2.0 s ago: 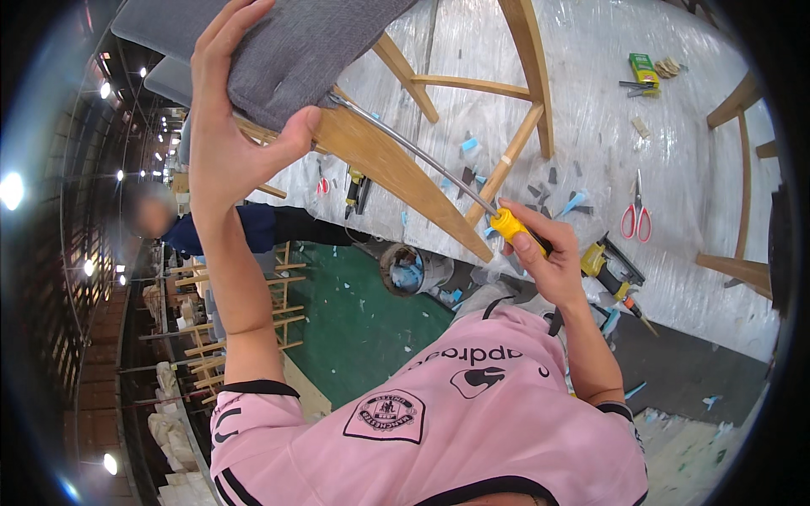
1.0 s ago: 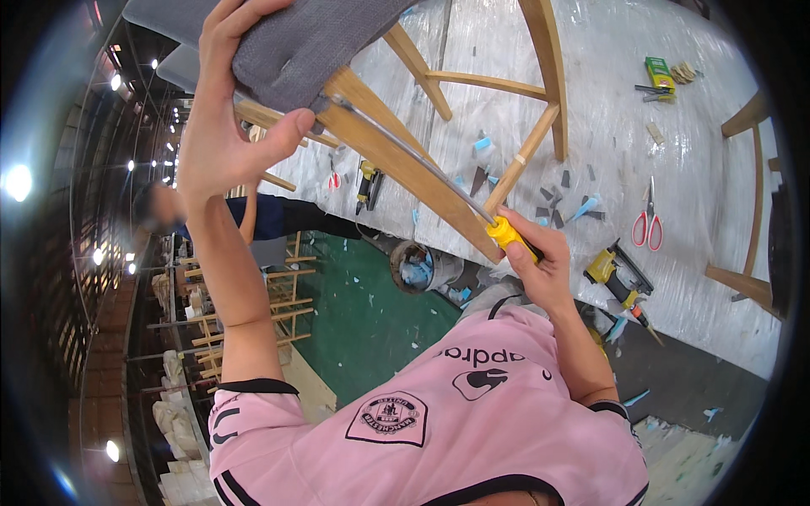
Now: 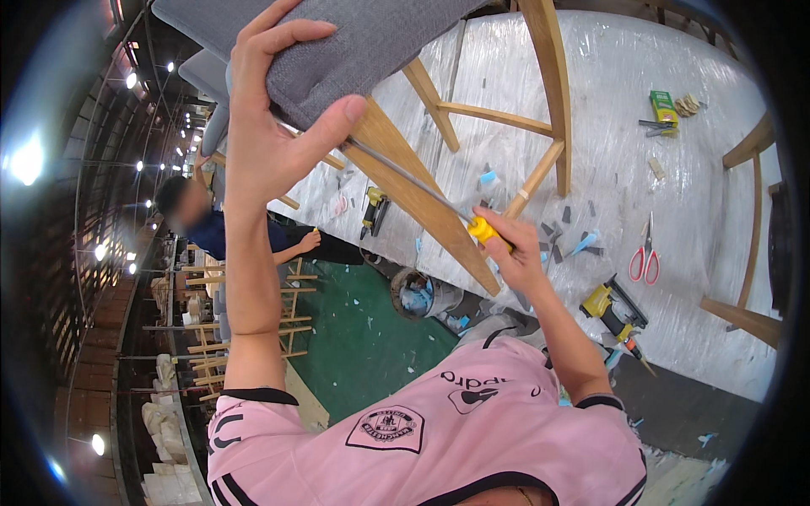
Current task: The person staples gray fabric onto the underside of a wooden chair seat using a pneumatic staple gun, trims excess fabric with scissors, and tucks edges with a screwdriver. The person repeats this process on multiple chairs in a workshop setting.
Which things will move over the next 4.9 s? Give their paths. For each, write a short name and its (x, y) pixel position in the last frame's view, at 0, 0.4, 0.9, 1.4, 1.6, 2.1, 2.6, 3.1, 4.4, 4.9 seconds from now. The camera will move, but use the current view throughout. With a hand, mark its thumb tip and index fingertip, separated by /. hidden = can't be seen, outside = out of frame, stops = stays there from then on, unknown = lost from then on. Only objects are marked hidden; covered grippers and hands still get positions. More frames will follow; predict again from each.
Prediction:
yellow-handled screwdriver: (443, 201) (438, 181) (550, 215) (458, 218) (448, 231) (483, 210) (466, 220) (459, 229) (466, 231) (468, 233)
left hand: (355, 110)/(325, 26) (352, 132)/(324, 23) (323, 51)/outside outside outside outside (358, 0)/outside (305, 36)/outside (338, 52)/(389, 7) (337, 52)/(388, 2)
right hand: (483, 240)/(473, 209) (475, 220)/(456, 193) (531, 290)/(559, 247) (441, 298)/(469, 277) (425, 300)/(451, 285) (450, 267)/(475, 253) (424, 301)/(452, 289) (421, 300)/(446, 285) (431, 292)/(461, 276) (428, 301)/(465, 284)

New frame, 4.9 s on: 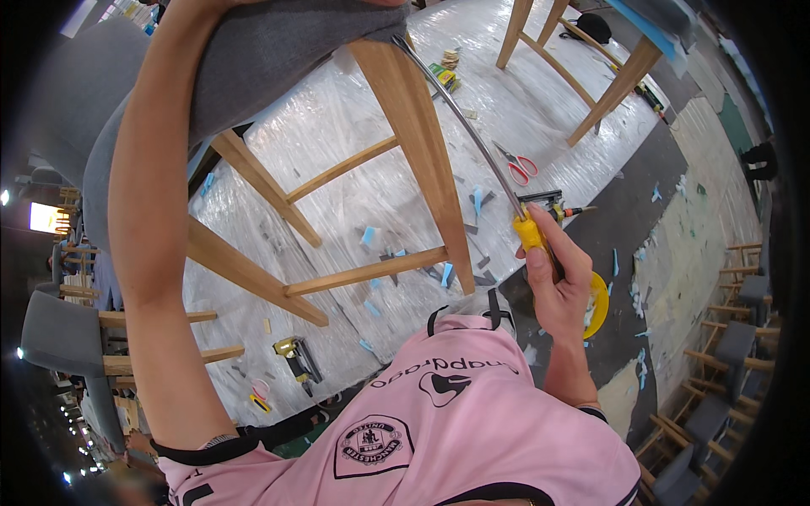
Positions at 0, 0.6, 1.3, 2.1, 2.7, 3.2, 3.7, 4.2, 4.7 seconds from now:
yellow-handled screwdriver: (497, 175) (458, 135) (472, 155) (499, 111) (500, 94) (492, 103) (494, 98) (515, 152) (473, 137)
left hand: (411, 2)/outside (404, 24)/outside (441, 22)/(422, 5) (437, 7)/outside (428, 13)/outside (460, 49)/(426, 5) (430, 30)/outside (407, 66)/(420, 4) (435, 41)/(428, 5)
right hand: (527, 249)/(529, 210) (475, 194)/(478, 163) (494, 209)/(493, 178) (510, 132)/(493, 101) (498, 111)/(482, 78) (486, 120)/(473, 84) (490, 114)/(472, 79) (516, 184)/(508, 154) (470, 147)/(461, 120)

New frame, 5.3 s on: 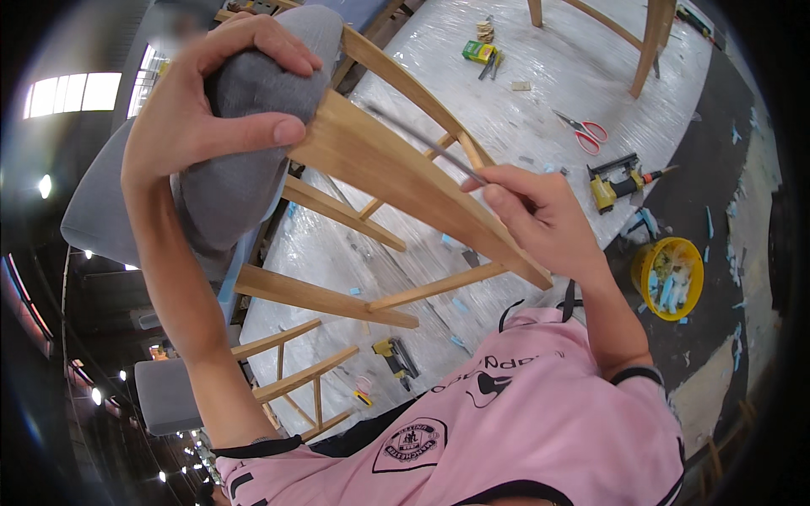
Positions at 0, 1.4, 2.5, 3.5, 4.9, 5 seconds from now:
wooden chair with gray upholstery: (272, 183) (272, 183) (272, 183) (258, 169) (327, 158) (356, 147)
yellow-handled screwdriver: (478, 178) (438, 171) (427, 160) hidden hidden hidden
left hand: (287, 136)/(294, 70) (277, 139)/(313, 82) (275, 148)/(301, 90) (174, 197)/(175, 186) (234, 216)/(210, 212) (282, 201)/(248, 195)
right hand: (480, 186)/(470, 174) (436, 201)/(409, 202) (416, 161)/(401, 194) unknown

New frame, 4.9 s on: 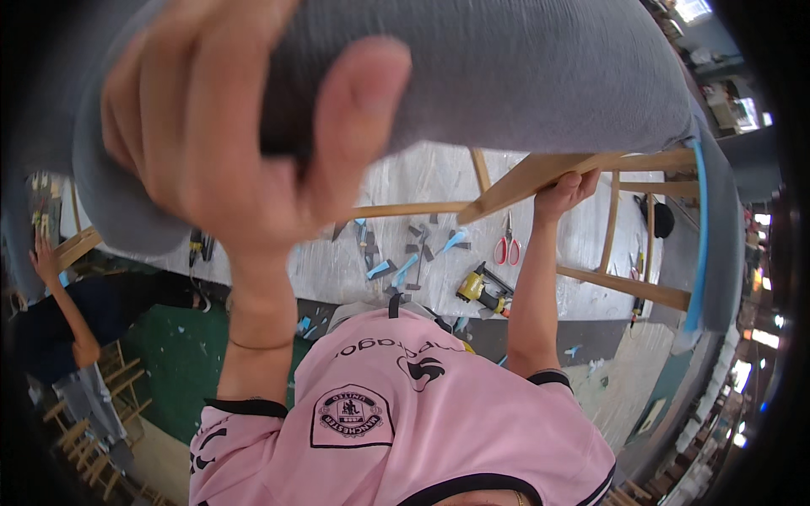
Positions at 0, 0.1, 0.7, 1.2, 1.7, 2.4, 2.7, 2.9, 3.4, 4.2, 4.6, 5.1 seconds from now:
wooden chair with gray upholstery: (443, 95) (457, 114) (417, 83) stops
red and white scissors: (508, 243) (508, 243) (508, 243) (505, 242) (508, 267) (507, 286) (463, 318) (454, 327) (490, 333) (416, 472) outside (420, 324)
piece of white padding: hidden hidden hidden hidden hidden (271, 173) (279, 156) (281, 187) (365, 222) stops
strip of blue foam: hidden hidden hidden hidden hidden hidden hidden hidden (335, 130) (340, 151) (365, 144) (404, 258)
left hand: (395, 61)/outside (470, 162)/(449, 79) (460, 260)/(465, 245) (311, 333)/(313, 313) (543, 57)/outside (318, 221)/(281, 233) (337, 215)/(292, 239) (293, 228)/(289, 234) (366, 231)/(360, 225) (351, 264)/(338, 262) (354, 277)/(346, 271) (383, 299)/(377, 273)
right hand: (571, 171)/(583, 144) (569, 158)/(575, 135) (463, 242)/(471, 233) (493, 250)/(503, 243) (495, 268)/(503, 255) (470, 275)/(480, 232) (435, 289)/(432, 256) (433, 298)/(429, 269) (472, 292)/(472, 276) (371, 295)/(361, 251) (374, 303)/(372, 253) (419, 277)/(426, 265)

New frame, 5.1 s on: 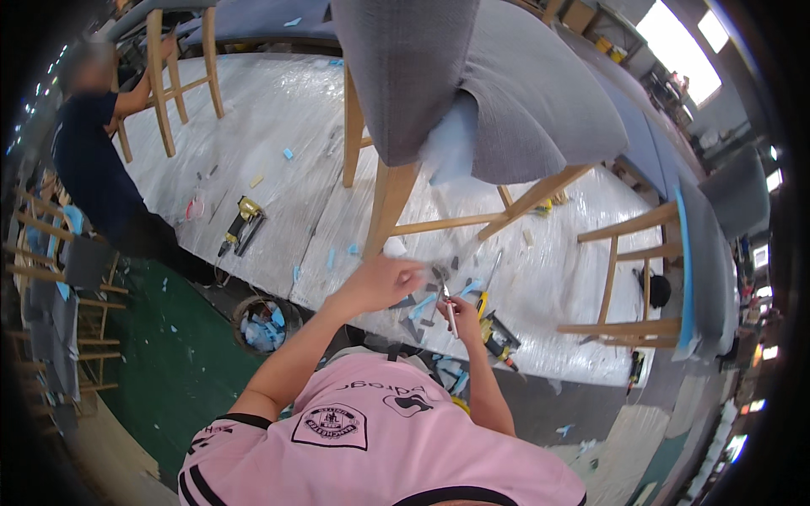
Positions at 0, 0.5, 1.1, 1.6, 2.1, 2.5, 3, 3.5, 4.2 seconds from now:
red and white scissors: (449, 307) (438, 300) (446, 310) (446, 310) (446, 310) (419, 313) (443, 299) (421, 269) (429, 214)
strip of blue foam: (427, 288) (404, 287) stops
left hand: (421, 282)/(417, 265) (502, 120)/(468, 126) (426, 154)/(411, 191) (465, 174)/(510, 162) (412, 181)/(408, 205) (406, 210)/(389, 218) (472, 127)/(519, 143) (460, 129)/(502, 146) (472, 132)/(510, 148)
right hand: (438, 305)/(444, 298) (434, 303)/(444, 296) (454, 285)/(457, 282) (464, 125)/(468, 73) (476, 215)/(490, 194) (420, 313)/(430, 305) (436, 310)/(455, 291) (390, 282)/(418, 254) (394, 215)/(435, 206)

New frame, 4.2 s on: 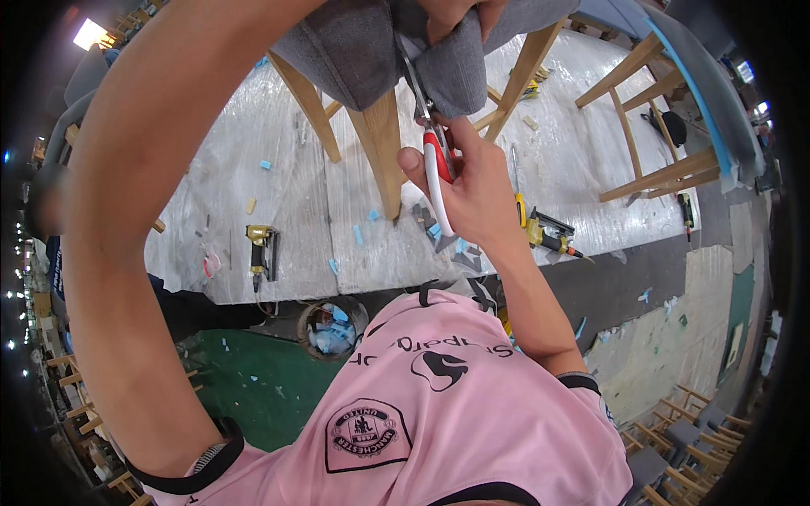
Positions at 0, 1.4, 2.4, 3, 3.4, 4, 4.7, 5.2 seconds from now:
red and white scissors: (430, 139) (416, 132) (502, 204) (489, 220) (490, 220) (439, 210) (431, 196) (454, 207)
left hand: (426, 36)/(474, 36) (431, 26)/(469, 37) (433, 138)/(434, 152) (389, 131)/(369, 142) (379, 143)/(361, 155) (380, 146)/(364, 163) (388, 153)/(374, 164) (387, 174)/(381, 183)
right hand: (394, 159)/(431, 130) (386, 145)/(403, 131) outside (488, 211)/(494, 200) (491, 223)/(499, 209) (438, 247)/(403, 185) (413, 219)/(404, 192) (438, 216)/(434, 203)

